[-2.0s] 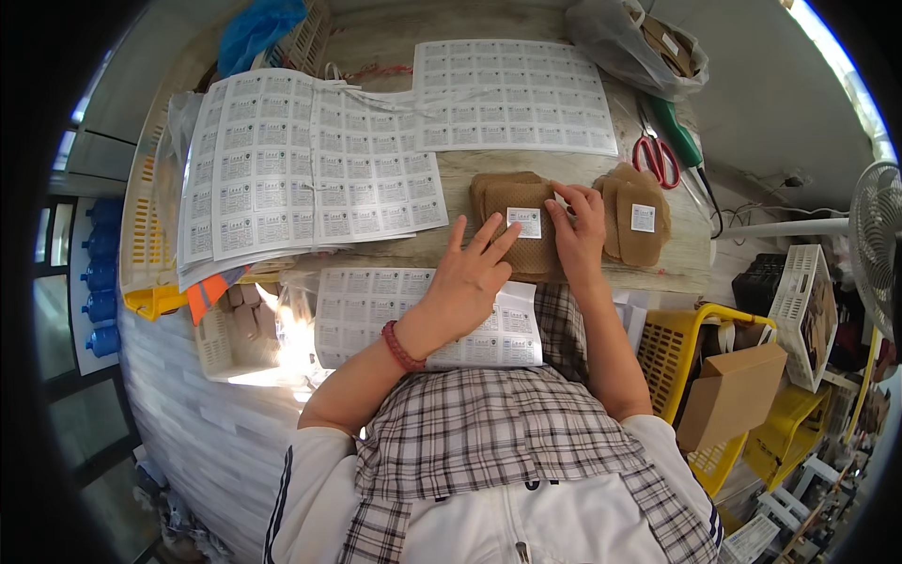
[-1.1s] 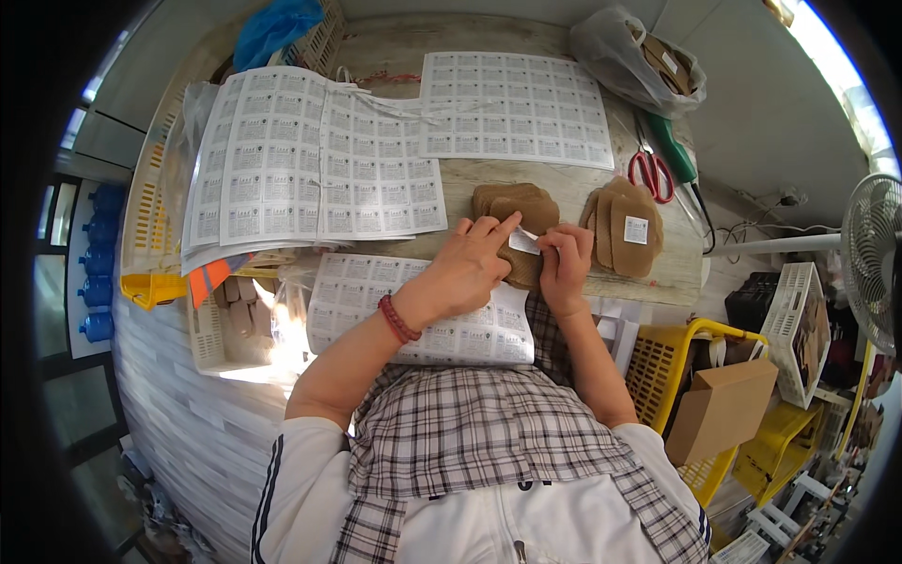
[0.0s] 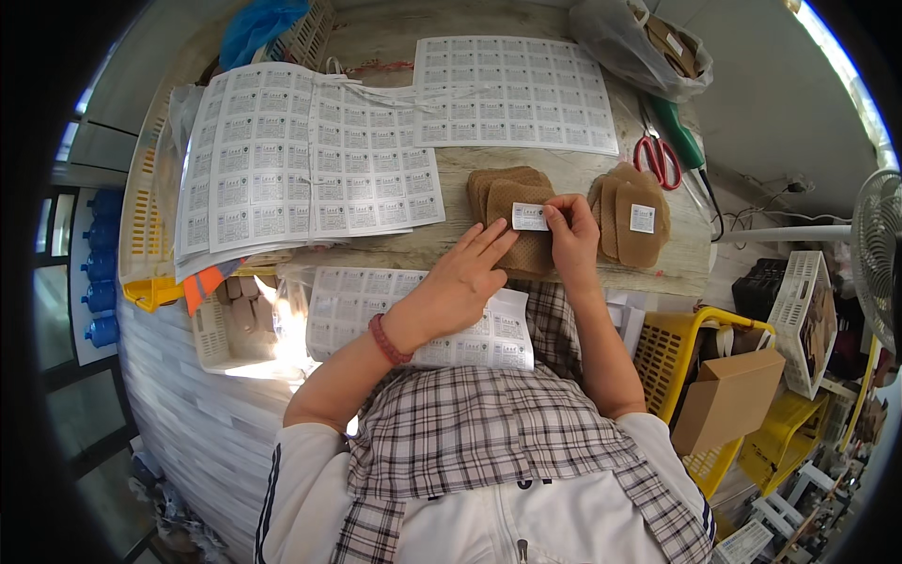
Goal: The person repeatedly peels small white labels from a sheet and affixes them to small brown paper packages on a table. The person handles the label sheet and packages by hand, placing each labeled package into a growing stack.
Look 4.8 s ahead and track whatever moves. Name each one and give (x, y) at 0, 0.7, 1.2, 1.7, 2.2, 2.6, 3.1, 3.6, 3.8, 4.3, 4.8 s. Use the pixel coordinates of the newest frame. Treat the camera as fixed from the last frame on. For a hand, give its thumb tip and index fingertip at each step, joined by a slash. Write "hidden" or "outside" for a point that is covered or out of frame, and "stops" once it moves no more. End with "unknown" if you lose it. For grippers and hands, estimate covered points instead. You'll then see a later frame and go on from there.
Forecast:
brown paper package: (521, 228) (521, 228) (521, 228) (521, 228) (521, 228) (521, 228) (522, 219) (521, 221) (521, 223) (522, 217) (613, 197)
small white label: (530, 216) (525, 217) (523, 217) (523, 218) (521, 222) (521, 219) (524, 211) (524, 213) (524, 215) (524, 208) (613, 193)
right hand: (547, 206)/(548, 208) (544, 209)/(545, 210) (542, 209)/(545, 210) (541, 210)/(544, 211) (545, 213)/(559, 187) (541, 199)/(558, 178) (541, 197)/(554, 183) (550, 197)/(556, 190) (552, 198)/(553, 194) (542, 199)/(553, 190) (632, 187)/(639, 181)

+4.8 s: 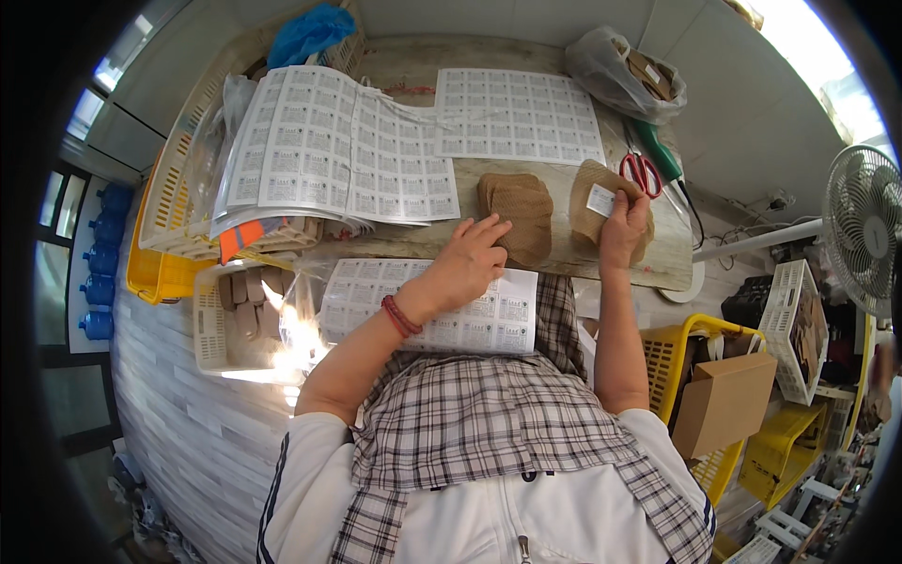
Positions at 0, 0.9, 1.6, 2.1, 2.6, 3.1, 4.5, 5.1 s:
white label sheet: (428, 306) (437, 314) (436, 304) (440, 306) (443, 302) stops
small white label: hidden hidden hidden (504, 275) (504, 283) (531, 216) (519, 219) (517, 219)
left hand: (499, 271)/(494, 269) (478, 271)/(478, 268) (464, 258)/(462, 261) (479, 263)/(477, 263) (479, 256)/(475, 261) (496, 257)/(489, 256) stops
right hand: (617, 193)/(623, 188) (517, 278)/(516, 271) (531, 282)/(531, 276) (527, 269)/(529, 264) (526, 289)/(526, 288) (546, 212)/(547, 215) (528, 217)/(538, 205) (547, 207)/(549, 201)

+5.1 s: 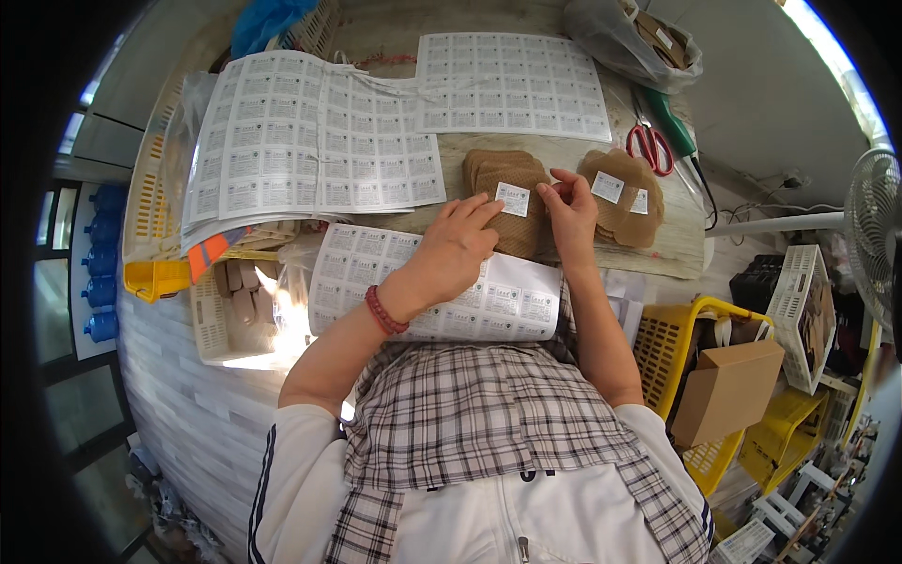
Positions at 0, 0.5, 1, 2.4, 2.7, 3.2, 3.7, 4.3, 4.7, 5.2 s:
brown paper package: (513, 209) (518, 209) (517, 208) (607, 192) stops
small white label: (512, 199) (519, 198) (518, 198) (608, 189) stops
brown paper package: hidden hidden hidden (522, 210) (517, 197) (505, 195) stops
small white label: hidden hidden hidden hidden hidden hidden (477, 268) (484, 290) (522, 185) (512, 189)
left hand: (487, 250)/(483, 249) (487, 253)/(483, 250) (487, 253)/(482, 251) (486, 251)/(483, 250) (479, 252)/(476, 252) (483, 248)/(484, 244) (451, 256)/(452, 251) (453, 246)/(452, 241) (484, 238)/(482, 237) (485, 241)/(481, 239)
right hand: (546, 184)/(548, 177) (549, 174)/(547, 172) (547, 174)/(545, 171) (539, 186)/(551, 173) (544, 172)/(549, 167) (506, 254)/(508, 238) (503, 262)/(503, 254) (510, 276)/(516, 275) (540, 175)/(540, 177) (527, 179)/(529, 180)

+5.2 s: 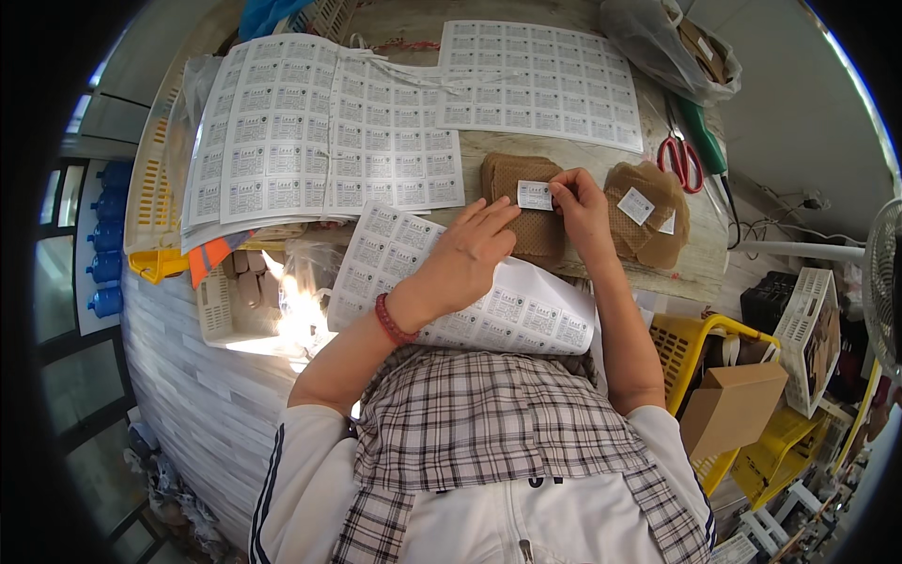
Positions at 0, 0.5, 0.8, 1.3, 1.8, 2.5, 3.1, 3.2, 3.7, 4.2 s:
right hand: (551, 185)/(553, 186) (549, 185)/(551, 187) (547, 187)/(551, 185) (554, 185)/(563, 162) (550, 178)/(559, 163) (533, 182)/(540, 179) (547, 203)/(552, 203) (563, 201)/(568, 202) (550, 177)/(554, 177) (545, 181)/(551, 179)

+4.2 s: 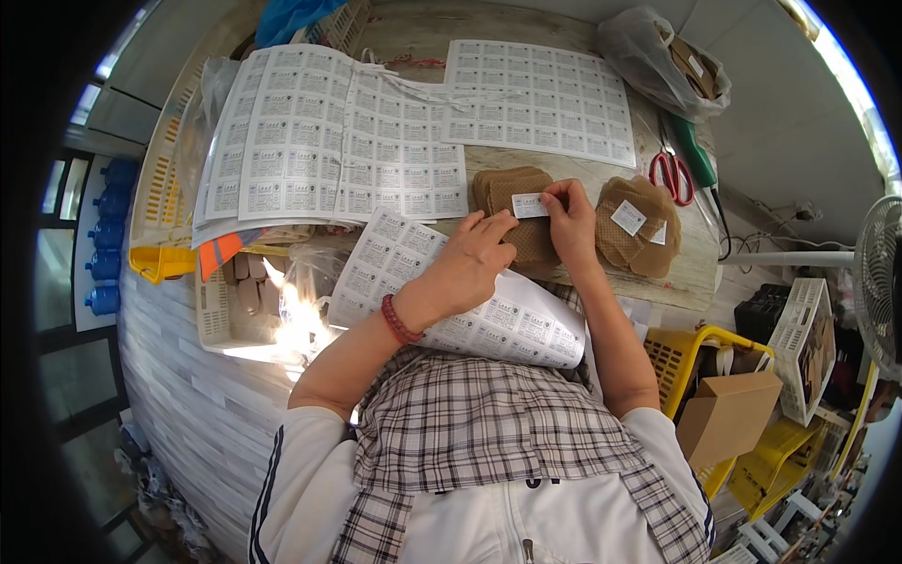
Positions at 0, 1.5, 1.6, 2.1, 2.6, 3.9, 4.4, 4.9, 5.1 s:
white label sheet: (459, 296) (460, 301) (459, 300) (456, 302) (451, 314) (471, 299) stops
brown paper package: (523, 219) (561, 213) (600, 207) (630, 218) stops
small white label: (530, 206) (564, 204) (603, 196) (633, 211) stops
small white label: hidden hidden hidden hidden (471, 286) (532, 213) stops
left hand: (500, 263)/(499, 264) (497, 265)/(494, 266) (497, 263)/(494, 263) (493, 258)/(495, 249) (456, 265)/(455, 259) (498, 267)/(491, 264) stops
right hand: (544, 195)/(549, 193) (601, 188)/(605, 180) (636, 188)/(642, 180) (510, 275)/(517, 261) (502, 284)/(496, 277) (544, 199)/(546, 200) (543, 201)/(545, 199) (539, 203)/(544, 199) (530, 210)/(542, 198)

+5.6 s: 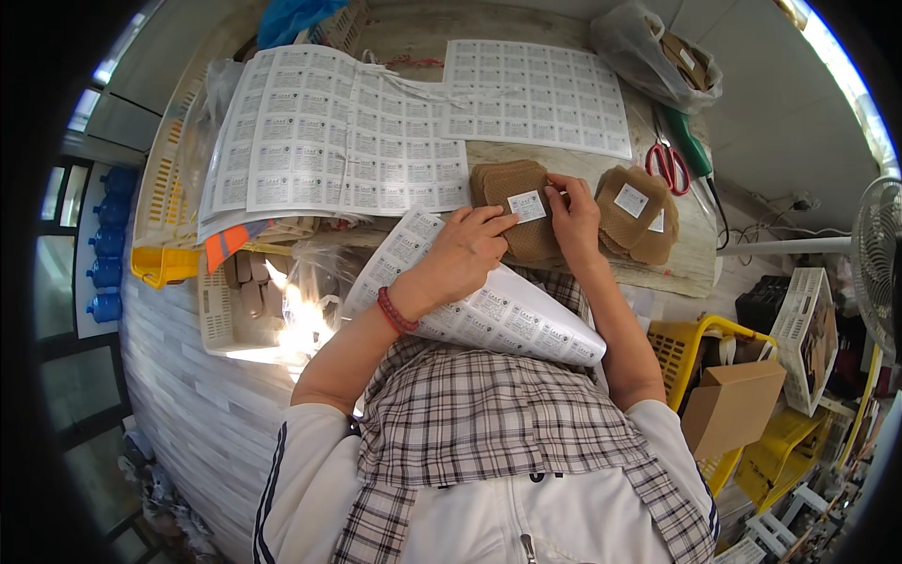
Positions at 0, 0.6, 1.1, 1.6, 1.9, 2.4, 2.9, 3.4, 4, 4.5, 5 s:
white label sheet: (475, 292) (471, 297) (501, 288) (500, 304) (500, 302) (501, 300) (498, 299) stops
brown paper package: (526, 214) (535, 213) (628, 202) stops
small white label: (527, 207) (537, 203) (630, 192) stops
small white label: hidden hidden hidden (489, 273) (492, 271) (491, 268) (494, 283) (529, 193) (525, 197) stops
left hand: (495, 261)/(490, 259) (494, 259)/(487, 257) (496, 241)/(491, 240) (469, 258)/(468, 254) (473, 254)/(471, 250) (474, 252)/(474, 250) (474, 250)/(475, 251) (495, 241)/(492, 239) stops
right hand: (547, 191)/(552, 178) (571, 191)/(578, 177) (568, 232)/(576, 208) (514, 269)/(511, 262) (519, 268)/(513, 259) (519, 267)/(516, 260) (514, 279)/(519, 281) (543, 182)/(544, 186) (537, 187)/(539, 188) (537, 189)/(540, 188) (543, 189)/(550, 178)

